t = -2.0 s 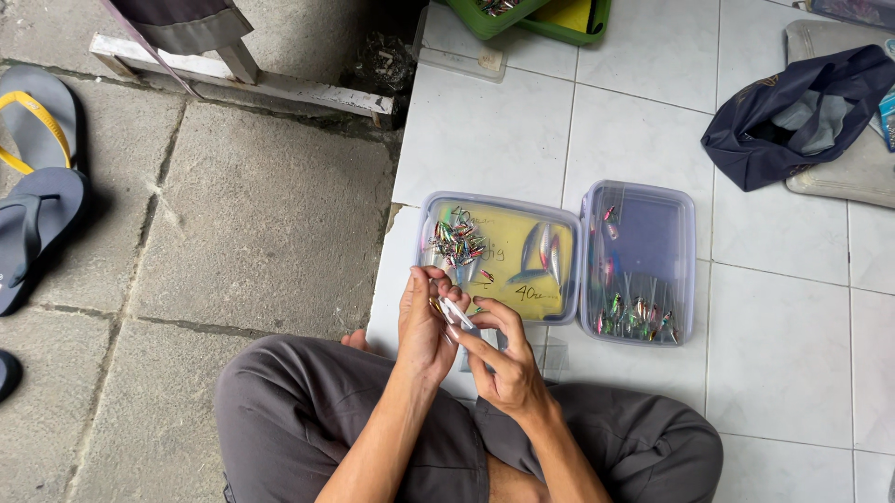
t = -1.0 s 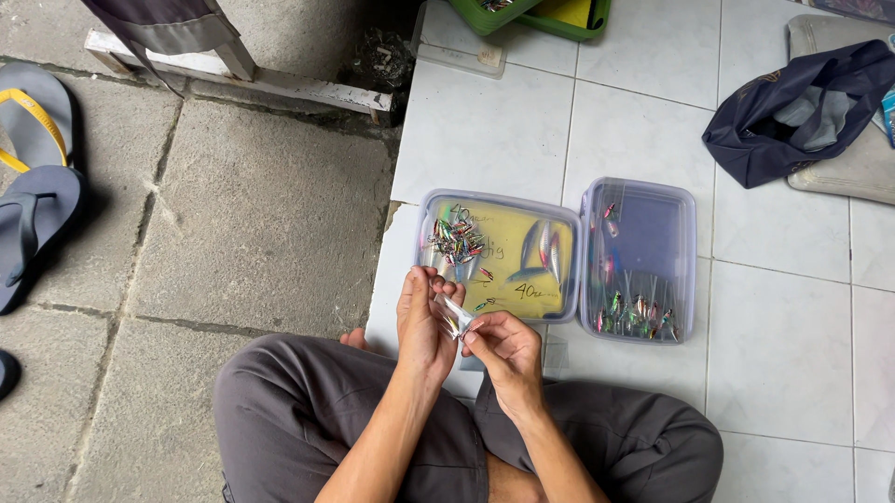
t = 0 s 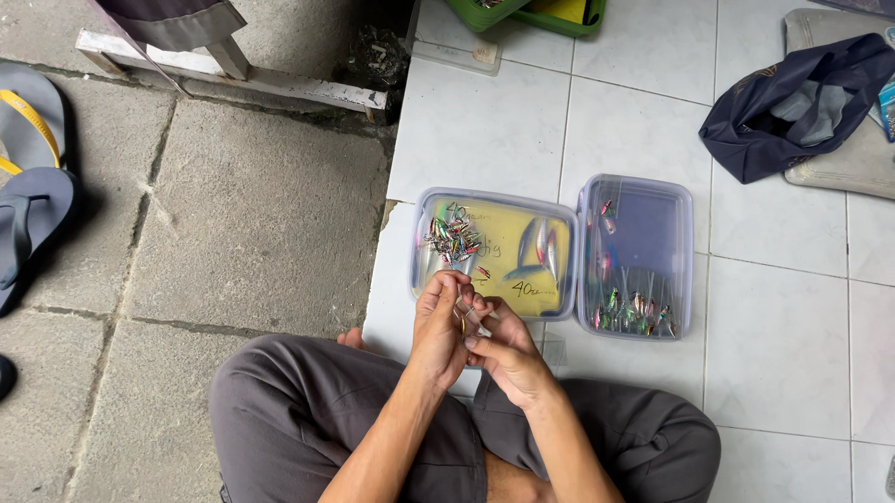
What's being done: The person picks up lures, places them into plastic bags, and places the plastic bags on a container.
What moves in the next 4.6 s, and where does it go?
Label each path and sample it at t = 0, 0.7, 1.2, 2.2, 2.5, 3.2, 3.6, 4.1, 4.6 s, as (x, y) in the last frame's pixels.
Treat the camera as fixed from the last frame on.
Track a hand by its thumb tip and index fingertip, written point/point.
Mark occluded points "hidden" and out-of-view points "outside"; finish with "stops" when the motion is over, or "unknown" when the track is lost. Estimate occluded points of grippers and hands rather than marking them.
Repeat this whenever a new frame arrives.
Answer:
clear plastic bag with gold lure: (467, 321) (442, 313) (450, 317) (452, 316) (452, 312) (446, 316) (453, 313) (478, 298) (519, 300)
left hand: (449, 274)/(465, 280) (399, 269)/(418, 269) (422, 266)/(444, 272) (417, 268)/(441, 272) (431, 270)/(456, 278) (416, 268)/(441, 273) (420, 271)/(449, 274) (437, 284)/(461, 252) (507, 304)/(500, 282)
right hand: (463, 336)/(480, 309) (468, 336)/(457, 327) (467, 334)/(445, 321) (484, 328)/(455, 323) (469, 330)/(444, 308) (480, 330)/(451, 318) (478, 323)/(448, 310) (497, 319)/(502, 299) (534, 311)/(535, 293)

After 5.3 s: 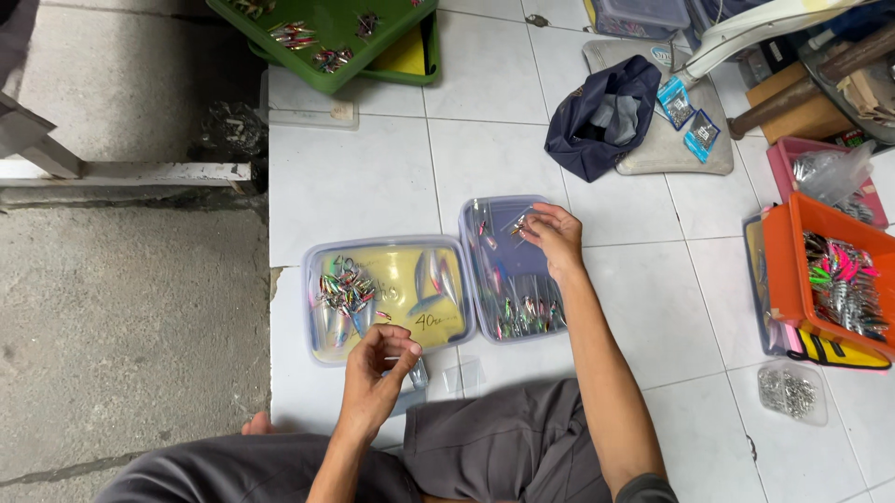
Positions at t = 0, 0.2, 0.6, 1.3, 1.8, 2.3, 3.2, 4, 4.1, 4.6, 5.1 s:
clear plastic bag with gold lure: (519, 225) (492, 222) (491, 224) stops
small clear plastic bag: (468, 374) (468, 374) (468, 374) (432, 387) (420, 379) (400, 341) (407, 350) (402, 350) (403, 352) (403, 353) (422, 333)
left hand: (417, 347)/(408, 339) (417, 345)/(408, 338) (360, 321)/(360, 324) (345, 323)/(347, 330) (387, 334)/(395, 332) (395, 344)/(388, 360) (399, 350)/(393, 359) (396, 346)/(383, 333) (401, 350)/(394, 341) (400, 351)/(404, 345) (381, 358)/(380, 362)
right hand: (530, 219)/(533, 207) (501, 208)/(495, 198) (492, 216)/(494, 211) (412, 397)/(426, 384) (426, 374)/(430, 369) (410, 356)/(417, 336) (425, 344)/(420, 334) (411, 354)/(413, 348) (406, 353)/(408, 354) (404, 355)/(404, 357) (449, 322)/(449, 312)

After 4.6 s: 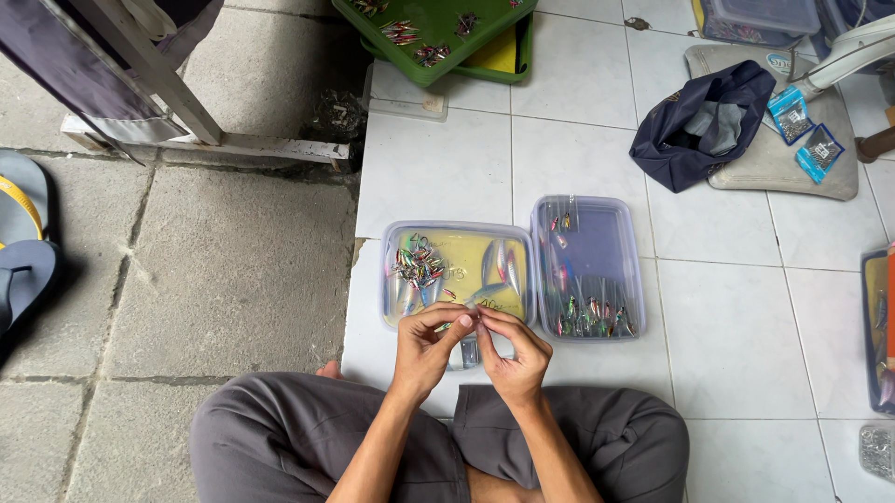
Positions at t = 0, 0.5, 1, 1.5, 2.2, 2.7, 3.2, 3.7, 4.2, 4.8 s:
left hand: (470, 317)/(475, 312) (451, 323)/(450, 325) (470, 320)/(474, 309) (478, 332)/(479, 314) (482, 338)/(482, 320) (484, 341)/(481, 323) (477, 328)/(474, 319) (475, 320)/(468, 317) (473, 320)/(468, 320) (467, 324)/(466, 329)
right hand: (475, 319)/(475, 320) (517, 303)/(518, 295) (473, 319)/(472, 306) (480, 318)/(478, 316) (480, 325)/(480, 328) (485, 326)/(486, 331) (482, 322)/(481, 317) (479, 327)/(474, 311) stops

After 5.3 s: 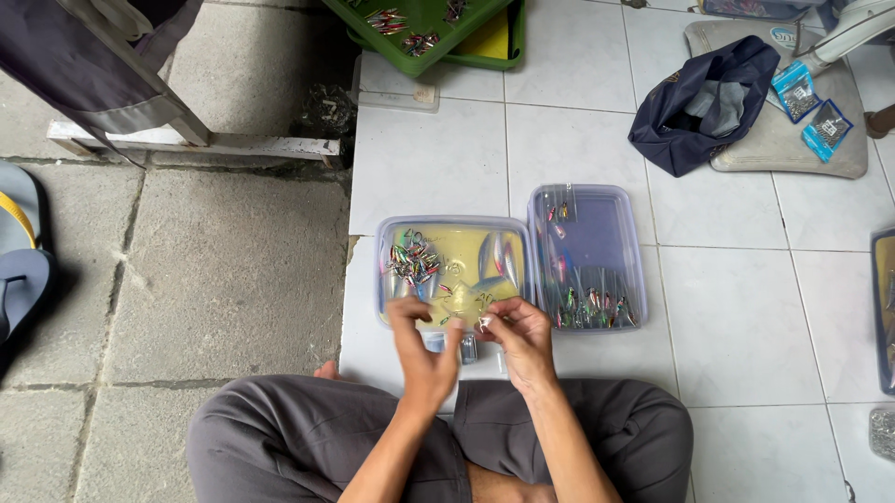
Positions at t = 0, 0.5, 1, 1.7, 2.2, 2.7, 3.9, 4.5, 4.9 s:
small clear plastic bag: (478, 323) (430, 348) (426, 350) (434, 328) (438, 348) (429, 335) (438, 331) (430, 337) (440, 333)
small metal fishing lure: (484, 326) (430, 351) (424, 354) hidden hidden (433, 342) hidden (431, 340) (436, 336)
left hand: (455, 317)/(429, 315) (392, 291)/(413, 291) (394, 289)/(413, 296) (431, 299)/(428, 308) (392, 306)/(411, 280) (409, 289)/(426, 295) (431, 297)/(430, 319) (409, 289)/(425, 302) (418, 297)/(428, 299)
right hand: (484, 317)/(490, 309) (435, 349)/(445, 343) (437, 346)/(436, 353) (439, 337)/(447, 342) (446, 333)/(445, 336) (433, 342)/(467, 312) (445, 335)/(447, 344) (432, 340)/(460, 319) (434, 339)/(441, 333)

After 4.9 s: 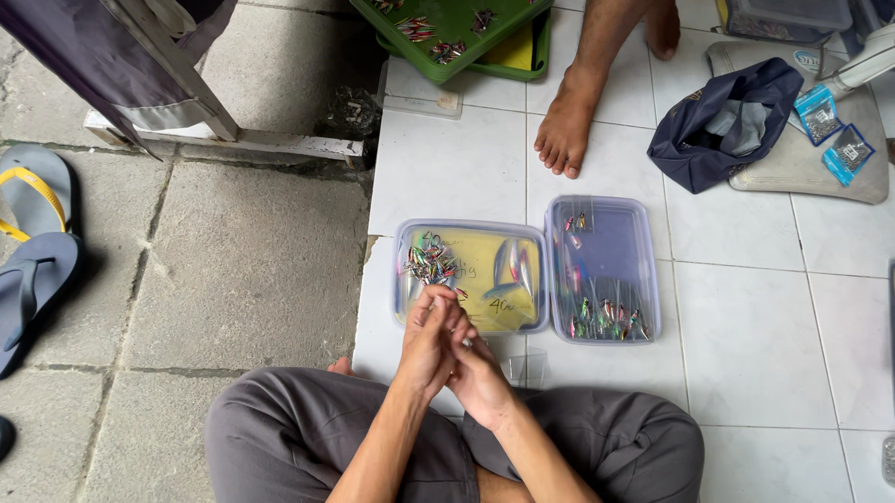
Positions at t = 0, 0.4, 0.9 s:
small clear plastic bag: (459, 333) (455, 318) (488, 310)
small metal fishing lure: (454, 335) (459, 331) (492, 310)
left hand: (440, 296)/(449, 299) (452, 300)/(450, 287) (489, 329)/(491, 314)
right hand: (452, 339)/(459, 333) (457, 336)/(466, 321) (490, 321)/(495, 324)

